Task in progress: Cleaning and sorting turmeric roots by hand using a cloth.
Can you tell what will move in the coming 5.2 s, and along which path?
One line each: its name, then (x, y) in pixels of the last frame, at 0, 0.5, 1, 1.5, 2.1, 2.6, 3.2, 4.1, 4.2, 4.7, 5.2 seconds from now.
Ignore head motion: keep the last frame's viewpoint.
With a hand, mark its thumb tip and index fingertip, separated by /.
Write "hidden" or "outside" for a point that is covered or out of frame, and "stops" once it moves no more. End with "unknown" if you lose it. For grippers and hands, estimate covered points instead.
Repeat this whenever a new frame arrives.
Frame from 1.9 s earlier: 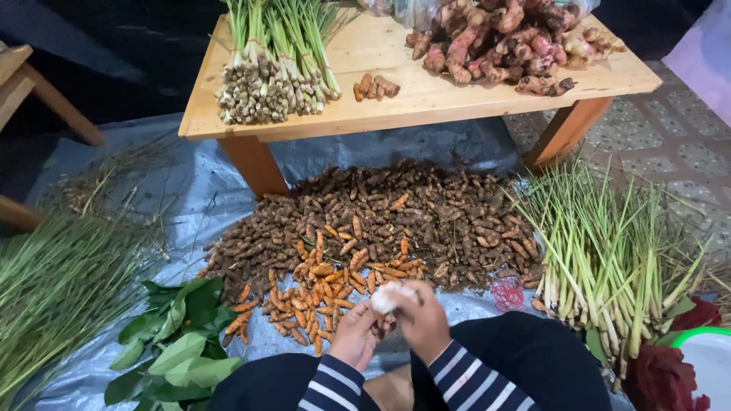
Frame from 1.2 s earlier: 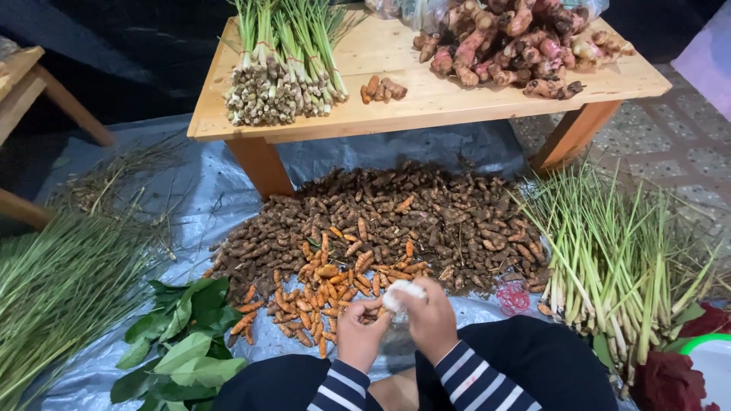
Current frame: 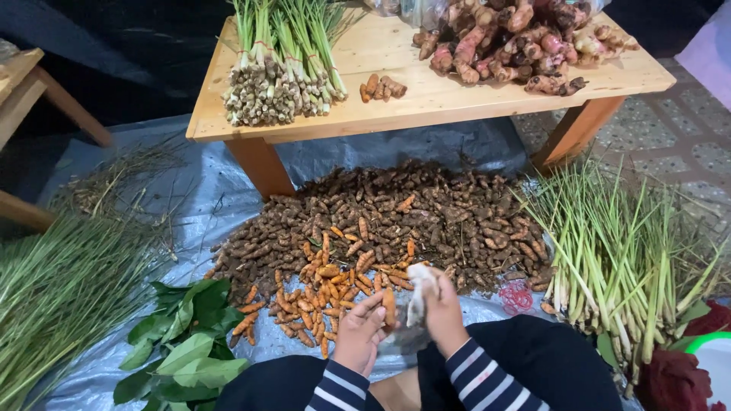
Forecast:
white cloth: (419, 290) (417, 303) (400, 285) (380, 302) (451, 243) (444, 253) (453, 245) (435, 253) stops
thick orange turmeric root: (389, 308) (370, 307) (381, 314) (374, 269) (367, 220) (392, 100) (382, 97) stops
left hand: (382, 311)/(384, 294) (363, 304)/(372, 284) (376, 310)/(388, 292) (372, 303)/(383, 286) (376, 225)/(368, 207) (393, 108)/(398, 103) (384, 140)/(382, 125) (237, 321)/(237, 315) (245, 314)/(247, 313) (255, 313)/(248, 309) (231, 304)/(221, 290)
right hand: (426, 283)/(423, 269) (431, 282)/(420, 270) (409, 293)/(402, 272) (379, 307)/(384, 308) (462, 234)/(459, 226) (453, 244)/(451, 235) (463, 233)/(457, 224) (445, 238)/(442, 232) stops

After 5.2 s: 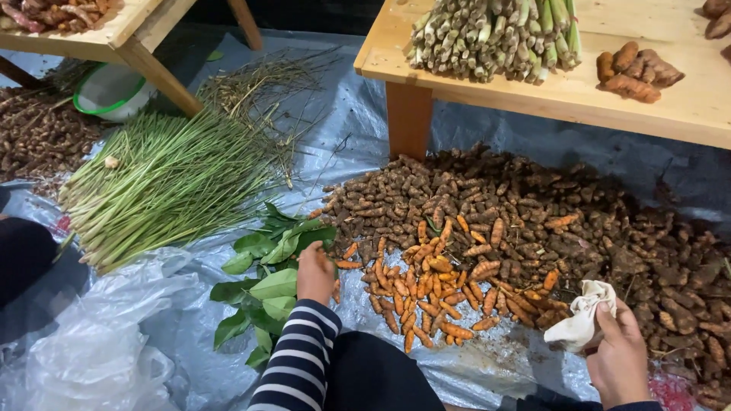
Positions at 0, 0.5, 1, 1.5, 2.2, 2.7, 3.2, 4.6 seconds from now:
white cloth: (581, 316) (577, 315) (580, 311) (533, 326) (581, 329) (545, 323) (536, 325) (552, 333)
slender orange turmeric root: (348, 265) (349, 266) (356, 246) (407, 274) (516, 333) (515, 335) (505, 319) (528, 347)
tapered orange turmeric root: (336, 289) hidden hidden hidden (507, 372) (503, 376) (508, 369) hidden
left hand: (325, 262)/(320, 244) (337, 269)/(341, 257) (353, 260)/(357, 249) (496, 315)/(503, 322) (507, 335)/(513, 327) (501, 328)/(506, 323) (508, 335)/(505, 316) (530, 375)/(532, 340)
right hand: (605, 307)/(601, 294) (600, 307)/(595, 293) (604, 303)/(600, 290) (536, 358)/(551, 319) (620, 328)/(599, 299) (573, 327)/(562, 306) (540, 340)/(546, 318) (573, 325)/(564, 297)

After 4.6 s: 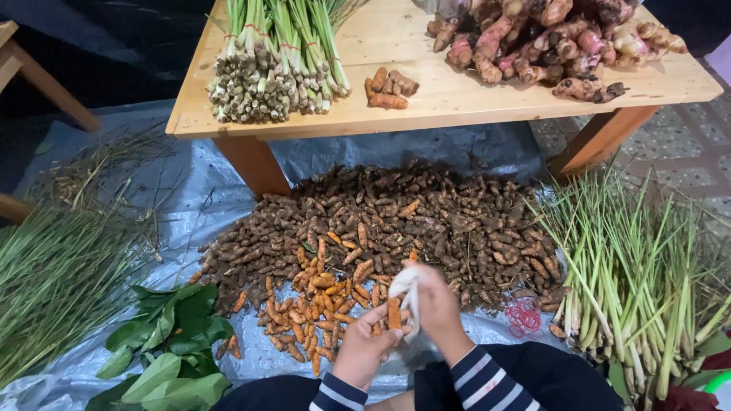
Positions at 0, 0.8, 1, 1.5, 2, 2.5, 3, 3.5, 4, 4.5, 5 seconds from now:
white cloth: (405, 295) (401, 301) (412, 289) (388, 294) (425, 294) (402, 291) (403, 294) (402, 298) (400, 302) (382, 297) (401, 317)
slender orange turmeric root: (394, 314) (382, 306) (386, 311) (408, 300) (428, 290) (403, 297) (397, 302) (394, 310) (394, 317) (378, 320) (385, 295)
tapered orange turmeric root: hidden (367, 326) (368, 328) (370, 320) (373, 332) (376, 344) (379, 356) (373, 349) hidden hidden hidden
left hand: (399, 336)/(398, 307) (388, 331)/(371, 278) (390, 334)/(371, 276) (389, 325)/(363, 275) (412, 329)/(407, 316) (378, 314)/(381, 310) (373, 305)/(381, 300) (377, 312)/(387, 307) (397, 325)/(395, 313) (391, 330)/(386, 315) (388, 322)/(374, 289)
right hand: (418, 282)/(406, 263) (426, 312)/(408, 284) (428, 284)/(418, 272) (396, 306)/(395, 273) (444, 270)/(418, 259) (420, 287)/(409, 277) (415, 290)/(411, 270) (409, 300)/(407, 276) (403, 303)/(402, 281) (397, 308)/(384, 296) (406, 301)/(399, 287)

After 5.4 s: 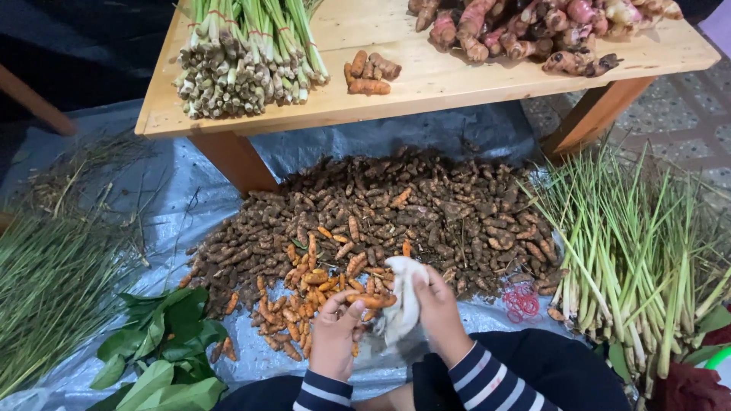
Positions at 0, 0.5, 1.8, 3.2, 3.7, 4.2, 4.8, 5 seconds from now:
white cloth: (402, 297) (409, 291) (381, 300) (410, 246) (413, 206) (416, 158) (391, 298) (415, 280)
slender orange turmeric root: (371, 300) (364, 298) (380, 330) (376, 229) (343, 62) (333, 81) stops
tapered orange turmeric root: (356, 346) (358, 349) (365, 355) hidden hidden (364, 277) (385, 305) (381, 297)
left hand: (358, 303)/(357, 294) (361, 304)/(358, 291) (373, 311)/(382, 304) unknown
right hand: (416, 278)/(404, 270) (423, 274)/(414, 266) (387, 310)/(379, 289) (399, 244)/(402, 226) (347, 84)/(342, 71) (421, 168)/(435, 130) (400, 288)/(391, 270) (433, 273)/(409, 261)

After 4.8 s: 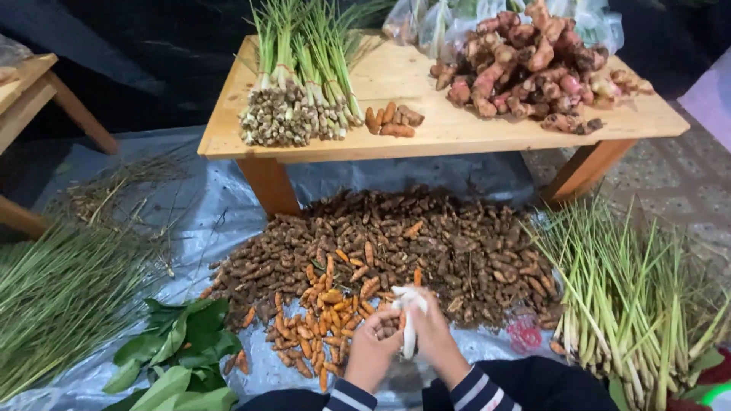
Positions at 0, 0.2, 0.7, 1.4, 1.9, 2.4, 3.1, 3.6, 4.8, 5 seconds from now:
white cloth: (409, 314) (431, 299) (395, 313) (381, 308) (373, 309) (377, 310) (375, 318) (372, 311) (385, 327) (384, 315)
tapered orange turmeric root: (402, 322) (398, 314) (409, 327) (398, 305) (396, 295) (389, 312) (384, 314) (385, 305) (378, 304) (370, 314)
left hand: (402, 334)/(400, 314) (399, 332)/(392, 313) (382, 314)/(388, 304) (364, 304)/(381, 296) (365, 309)/(363, 297) (382, 321)/(367, 311) (362, 308)/(366, 303) (351, 305)/(362, 295) (374, 312)/(381, 307) (364, 310)/(372, 306)
right hand: (418, 304)/(409, 288) (448, 292)/(425, 281) (410, 298)/(391, 308) (399, 313)/(399, 296) (407, 307)/(405, 291) (399, 324)/(395, 315) (398, 326)/(392, 315) (406, 309)/(401, 311) (396, 323)/(394, 314) (402, 312)/(403, 285)

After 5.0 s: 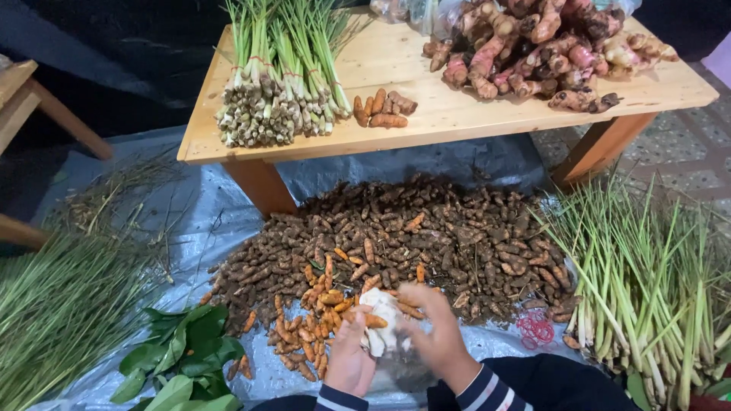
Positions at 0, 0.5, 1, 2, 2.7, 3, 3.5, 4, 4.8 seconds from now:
white cloth: (383, 321) (412, 314) (391, 323) (410, 318) (424, 318) (404, 317) (411, 351) (411, 358) (390, 340)
tapered orange turmeric root: (368, 320) (350, 328) (328, 331) (353, 330) (368, 338) (359, 338) (364, 338) (369, 336) (346, 324)
left hand: (361, 316)/(370, 311) (355, 317)/(355, 316) (351, 331)/(337, 334) (382, 337)/(365, 332) (396, 349)/(380, 337) (388, 342)/(368, 339) (392, 349)/(371, 343) (391, 345)/(376, 341) (366, 337)/(354, 327)
right hand: (397, 320)/(399, 290) (434, 308)/(422, 278) (443, 300)/(438, 272) (414, 321)/(416, 268) (414, 338)/(401, 308) (420, 323)/(426, 319) (419, 318)/(417, 305) (418, 319)/(413, 306) (420, 355)/(409, 350)

